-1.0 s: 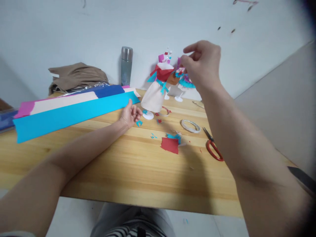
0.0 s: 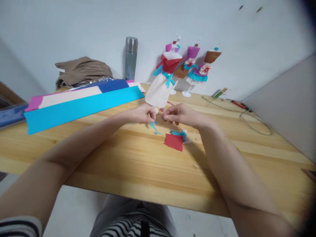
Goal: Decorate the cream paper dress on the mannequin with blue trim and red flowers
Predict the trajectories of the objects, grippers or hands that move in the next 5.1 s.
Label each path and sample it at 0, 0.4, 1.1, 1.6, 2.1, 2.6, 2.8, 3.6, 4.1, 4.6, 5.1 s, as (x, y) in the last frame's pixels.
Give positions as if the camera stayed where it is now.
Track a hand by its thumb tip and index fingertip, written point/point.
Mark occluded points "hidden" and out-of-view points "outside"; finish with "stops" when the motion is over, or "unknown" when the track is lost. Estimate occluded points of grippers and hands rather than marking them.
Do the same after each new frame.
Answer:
blue paper trim cutout: (152, 119) (165, 120) (172, 119) (175, 102) (176, 104) (175, 103) (174, 100) (168, 99) (167, 101) (152, 105) (147, 113)
right hand: (162, 120)/(166, 122) (163, 116)/(172, 120) (177, 104)/(178, 116) (169, 111)/(176, 113) (183, 100)/(176, 107) (195, 84)/(180, 95) (172, 105)/(175, 106) (167, 102)/(168, 99) (169, 99)/(173, 103) (157, 103)/(158, 107) (151, 113)/(151, 117)

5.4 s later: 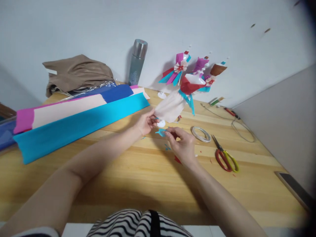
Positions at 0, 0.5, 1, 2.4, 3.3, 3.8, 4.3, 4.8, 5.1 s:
blue paper trim cutout: (161, 132) (160, 118) (158, 115) (157, 115) (157, 116) (159, 112) (158, 114) (156, 111) (156, 111)
left hand: (154, 110)/(157, 113) (154, 110)/(157, 114) (150, 109)/(156, 114) (156, 113)/(157, 115) (155, 112)/(158, 113) (155, 111)/(158, 114) (154, 111)/(159, 113) (150, 109)/(157, 111) (148, 106)/(157, 110)
right hand: (165, 132)/(164, 135) (164, 119)/(163, 120) (161, 115)/(160, 116) (158, 113)/(158, 116) (158, 118)/(155, 113) (159, 122)/(155, 115) (162, 126)/(158, 122) (195, 123)/(190, 121) (178, 126)/(176, 126)

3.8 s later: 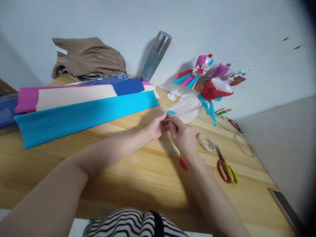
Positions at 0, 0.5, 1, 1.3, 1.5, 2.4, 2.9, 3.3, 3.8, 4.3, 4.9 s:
small red paper flower: hidden hidden (178, 130) (178, 130) (178, 130) (179, 132) (187, 132) (184, 134) (182, 133) (178, 128) (174, 130)
left hand: (166, 111)/(170, 115) (166, 111)/(172, 114) (162, 108)/(171, 111) (161, 105)/(171, 111) (159, 105)/(170, 111) (160, 106)/(170, 114) (161, 105)/(170, 114) (165, 108)/(170, 114) (165, 109)/(170, 116) (167, 109)/(171, 118) (167, 110)/(171, 117)
right hand: (170, 123)/(166, 116) (174, 128)/(169, 123) (205, 129)/(200, 126) (186, 130)/(183, 130) (180, 130)/(177, 130) (181, 133)/(182, 133) (187, 134)/(186, 135) (186, 136)/(183, 137) (182, 133)/(181, 137) (177, 128)/(175, 131) (173, 128)/(174, 133)

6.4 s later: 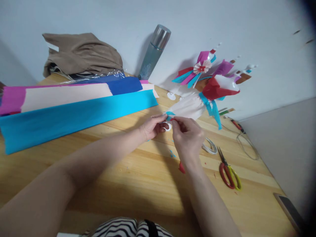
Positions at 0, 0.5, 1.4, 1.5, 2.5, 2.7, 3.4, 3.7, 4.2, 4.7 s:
left hand: (169, 114)/(168, 118) (169, 115)/(169, 118) (167, 114)/(168, 117) (167, 114)/(168, 117) (166, 110)/(170, 116) (163, 109)/(169, 116) (155, 107)/(166, 116) (161, 109)/(167, 115) (154, 105)/(168, 117) (145, 111)/(161, 125)
right hand: (174, 120)/(171, 119) (170, 117)/(174, 115) (169, 116)/(175, 120) (170, 117)/(175, 120) (169, 129)/(167, 119) (171, 130)/(167, 124) (211, 121)/(205, 129) (199, 124)/(194, 131) (199, 127)/(198, 131) (208, 133)/(205, 131)

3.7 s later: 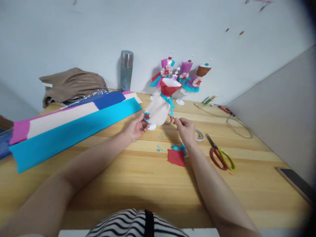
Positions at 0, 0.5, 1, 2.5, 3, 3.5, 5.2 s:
red paper square: (176, 157) (176, 157) (176, 157) (179, 162) (168, 172) stops
bunch of blue paper scraps: (179, 148) (179, 148) (179, 148) (179, 147) (172, 151) (181, 145) (180, 148)
left hand: (141, 113)/(146, 117) (135, 111)/(148, 118) (127, 117)/(140, 126) (154, 141)/(154, 155) (155, 143)/(155, 151) (160, 155)/(157, 159) (147, 122)/(144, 119)
right hand: (175, 118)/(174, 125) (176, 121)/(178, 125) (190, 124)/(187, 123) (181, 153)/(182, 153) (178, 154)/(176, 152) (186, 145)/(192, 147) (178, 142)/(183, 142)

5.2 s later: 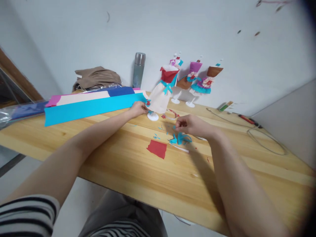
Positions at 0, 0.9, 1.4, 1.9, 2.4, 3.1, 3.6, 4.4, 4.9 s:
blue paper trim cutout: hidden hidden hidden (154, 119) (155, 127) (161, 122) (155, 124) (158, 126) (157, 125)
left hand: (150, 112)/(148, 110) (153, 111)/(154, 112) (145, 111)/(146, 113) (149, 120)/(152, 119) (157, 119)/(156, 126) (152, 130)/(148, 129) (156, 117)/(155, 133) (155, 127)/(149, 135) (155, 127)/(151, 135)
right hand: (175, 130)/(180, 131) (173, 127)/(178, 131) (170, 122)/(172, 125) (158, 123)/(155, 114) (154, 121)/(159, 123) (161, 116)/(166, 117) (156, 121)/(156, 117) (155, 119)/(160, 124) (158, 117)/(160, 119)

